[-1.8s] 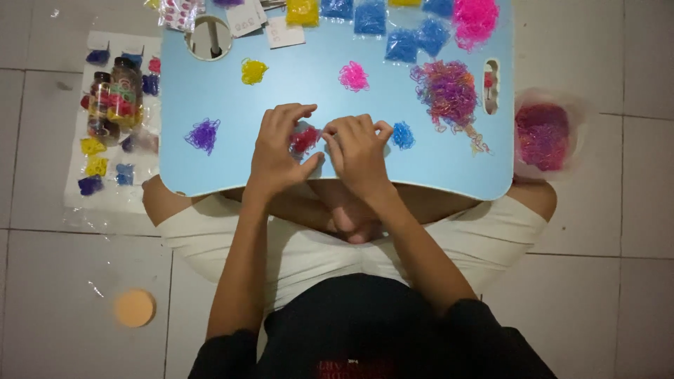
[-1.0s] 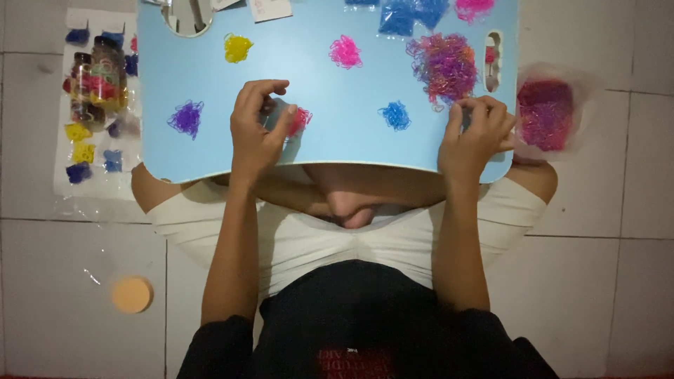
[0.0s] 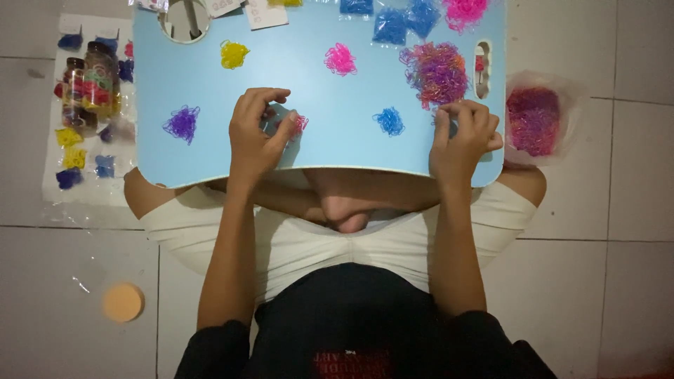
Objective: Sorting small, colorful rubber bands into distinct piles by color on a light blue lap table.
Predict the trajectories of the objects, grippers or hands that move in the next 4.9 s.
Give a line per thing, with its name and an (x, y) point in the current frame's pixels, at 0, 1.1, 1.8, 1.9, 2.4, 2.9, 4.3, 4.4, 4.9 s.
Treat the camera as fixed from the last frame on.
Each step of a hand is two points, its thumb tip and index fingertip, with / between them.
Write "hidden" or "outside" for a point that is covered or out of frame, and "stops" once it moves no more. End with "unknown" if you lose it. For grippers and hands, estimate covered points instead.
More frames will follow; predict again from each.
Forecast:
small red rubber band: (438, 112) (313, 135) hidden hidden hidden hidden hidden hidden hidden
small red rubber band: hidden hidden hidden (438, 123) (435, 115) (307, 126) hidden hidden hidden
left hand: (296, 112)/(288, 92) (313, 136)/(311, 133) (296, 119)/(295, 119) (295, 121)/(295, 119) (300, 125)/(297, 114) (311, 132)/(303, 130) (278, 115)/(268, 102) (308, 114)/(297, 94) (314, 113)/(307, 98)
right hand: (443, 109)/(442, 110) (316, 137)/(315, 137) (428, 122)/(426, 118) (441, 125)/(438, 121) (434, 117)/(433, 118) (309, 123)/(310, 124) (313, 115)/(317, 111) (315, 116)/(318, 112) (416, 111)/(416, 105)

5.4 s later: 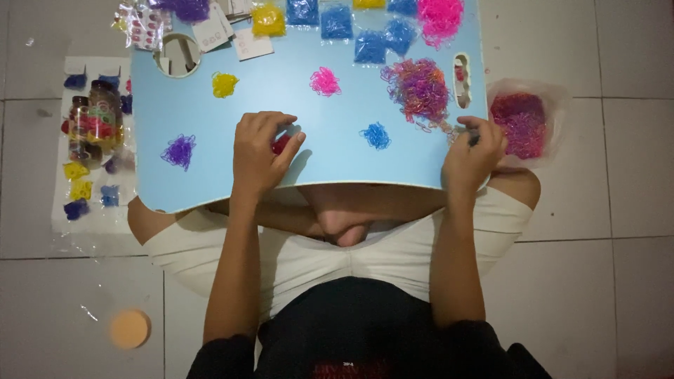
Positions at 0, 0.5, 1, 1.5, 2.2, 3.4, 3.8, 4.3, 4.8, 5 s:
small yellow rubber band: hidden (445, 125) (446, 125) (446, 126) (448, 126) (230, 80) (227, 78) hidden hidden hidden
left hand: (303, 133)/(295, 119) (305, 133)/(296, 120) (306, 133)/(295, 120) (306, 134)/(296, 120) (305, 135)/(297, 120) (232, 82)/(228, 79) (220, 73)/(221, 71) (238, 81)/(231, 73) (280, 95)/(275, 84) (280, 96)/(280, 91)
right hand: (465, 138)/(458, 127) (451, 133)/(451, 129) (452, 130)/(456, 126) (454, 130)/(455, 125) (451, 133)/(448, 123) (313, 150)/(314, 141) (316, 150)/(315, 145) (317, 151)/(315, 145) (315, 149)/(313, 142) (323, 144)/(321, 143)

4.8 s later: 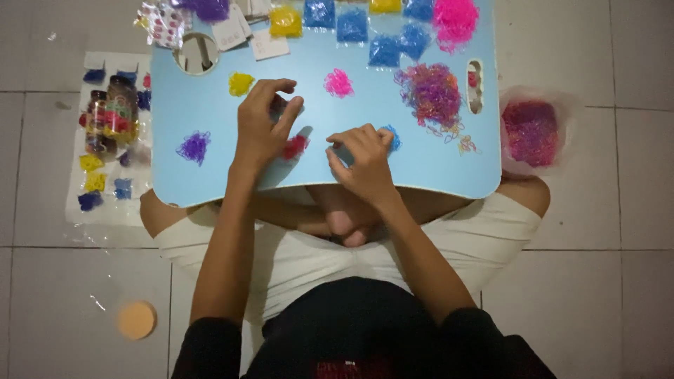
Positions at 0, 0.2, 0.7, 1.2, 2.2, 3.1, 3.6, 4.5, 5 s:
left hand: (296, 96)/(291, 85) (296, 97)/(296, 91) (300, 101)/(301, 96) (300, 103)/(300, 97) (303, 104)/(301, 98) stops
right hand: (327, 150)/(326, 143) (336, 145)/(334, 144) (478, 129)/(474, 123) (481, 158)/(480, 143) (473, 138)/(470, 139) (439, 112)/(446, 107) (442, 114)/(445, 111) (451, 116)/(451, 112) (437, 112)/(439, 108)

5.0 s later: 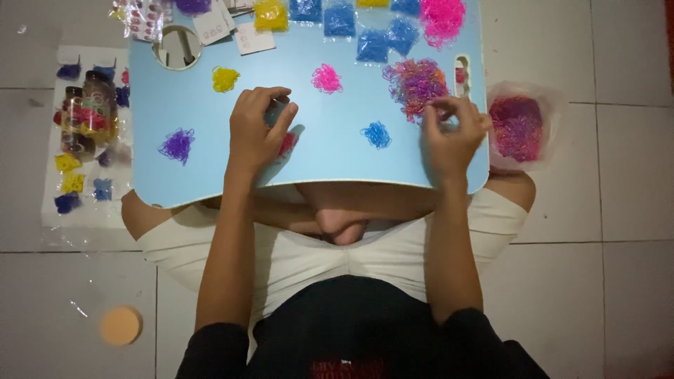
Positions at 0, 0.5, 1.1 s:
left hand: (293, 99)/(288, 90) (288, 106)/(286, 95) (85, 133)/(71, 116)
right hand: (425, 105)/(427, 102) (346, 79)/(347, 66) (487, 114)/(471, 127)

